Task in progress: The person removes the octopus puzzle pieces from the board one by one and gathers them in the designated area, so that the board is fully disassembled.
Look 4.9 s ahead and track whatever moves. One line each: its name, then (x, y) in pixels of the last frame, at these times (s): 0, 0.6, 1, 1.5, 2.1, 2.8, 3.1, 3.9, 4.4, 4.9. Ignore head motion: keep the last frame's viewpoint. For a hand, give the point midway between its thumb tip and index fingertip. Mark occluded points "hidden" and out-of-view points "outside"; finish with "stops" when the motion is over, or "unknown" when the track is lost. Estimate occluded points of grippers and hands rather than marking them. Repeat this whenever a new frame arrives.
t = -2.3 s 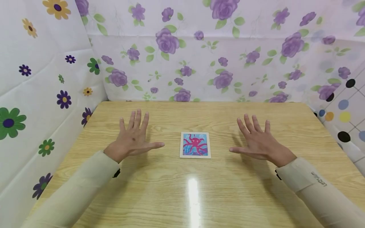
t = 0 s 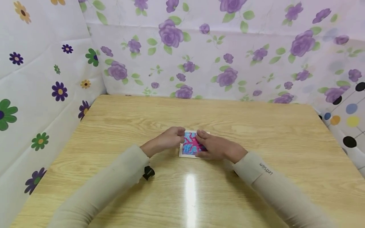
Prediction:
small blue puzzle piece with pink tentacle: (188, 136) (188, 136) (188, 136) (188, 136) (189, 135) (188, 135) (189, 135) (177, 132) (169, 131) (163, 130)
left hand: (183, 133) (183, 132) (183, 131) (183, 130) (184, 129) (185, 133) (186, 134) (173, 128) (166, 128) (160, 128)
right hand: (194, 143) (190, 148) (190, 148) (190, 148) (189, 148) (192, 149) stops

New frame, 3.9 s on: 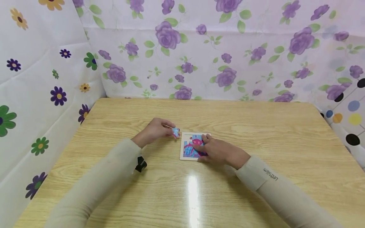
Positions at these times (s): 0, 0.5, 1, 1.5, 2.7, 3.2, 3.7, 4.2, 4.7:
small blue puzzle piece with pink tentacle: (176, 133) (168, 133) (162, 132) (158, 132) (145, 131) (141, 132) (139, 131) stops
left hand: (172, 129) (165, 130) (159, 130) (155, 128) (143, 127) (140, 128) (137, 129) stops

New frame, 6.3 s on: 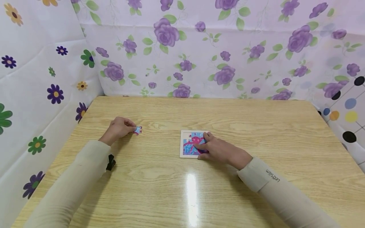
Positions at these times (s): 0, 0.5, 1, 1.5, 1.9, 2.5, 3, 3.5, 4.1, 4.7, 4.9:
left hand: (135, 127) (136, 128) (136, 128) (135, 128) (136, 128) (151, 126) (167, 129) (179, 132) (187, 134) stops

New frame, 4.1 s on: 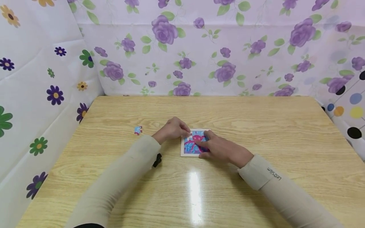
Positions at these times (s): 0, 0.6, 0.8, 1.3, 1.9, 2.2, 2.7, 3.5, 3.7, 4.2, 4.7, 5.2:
blue puzzle piece with pink octopus head: (196, 134) (196, 134) (196, 134) (196, 134) (197, 133) (196, 131) (188, 131) (172, 129) (168, 128) (161, 127) (156, 127) (153, 127)
left hand: (188, 133) (189, 135) (189, 135) (189, 135) (189, 134) (188, 131) (181, 130) (165, 128) (161, 128) (155, 126) (150, 127) (147, 127)

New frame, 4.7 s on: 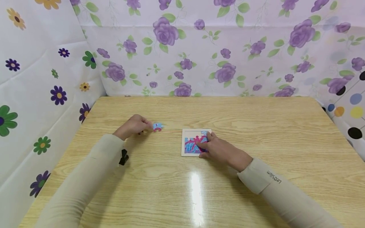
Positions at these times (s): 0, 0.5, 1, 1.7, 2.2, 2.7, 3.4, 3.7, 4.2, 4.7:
left hand: (152, 127) (148, 127) (147, 127) (150, 125) (149, 126) (150, 126) (155, 121) (167, 122) (185, 125) (194, 129)

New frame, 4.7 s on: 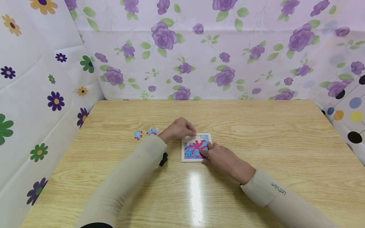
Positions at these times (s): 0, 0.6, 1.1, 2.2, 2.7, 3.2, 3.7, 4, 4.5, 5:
left hand: (193, 133) (197, 136) (198, 137) (197, 136) (198, 136) (197, 137) (198, 137) (198, 136) (198, 138) (201, 136)

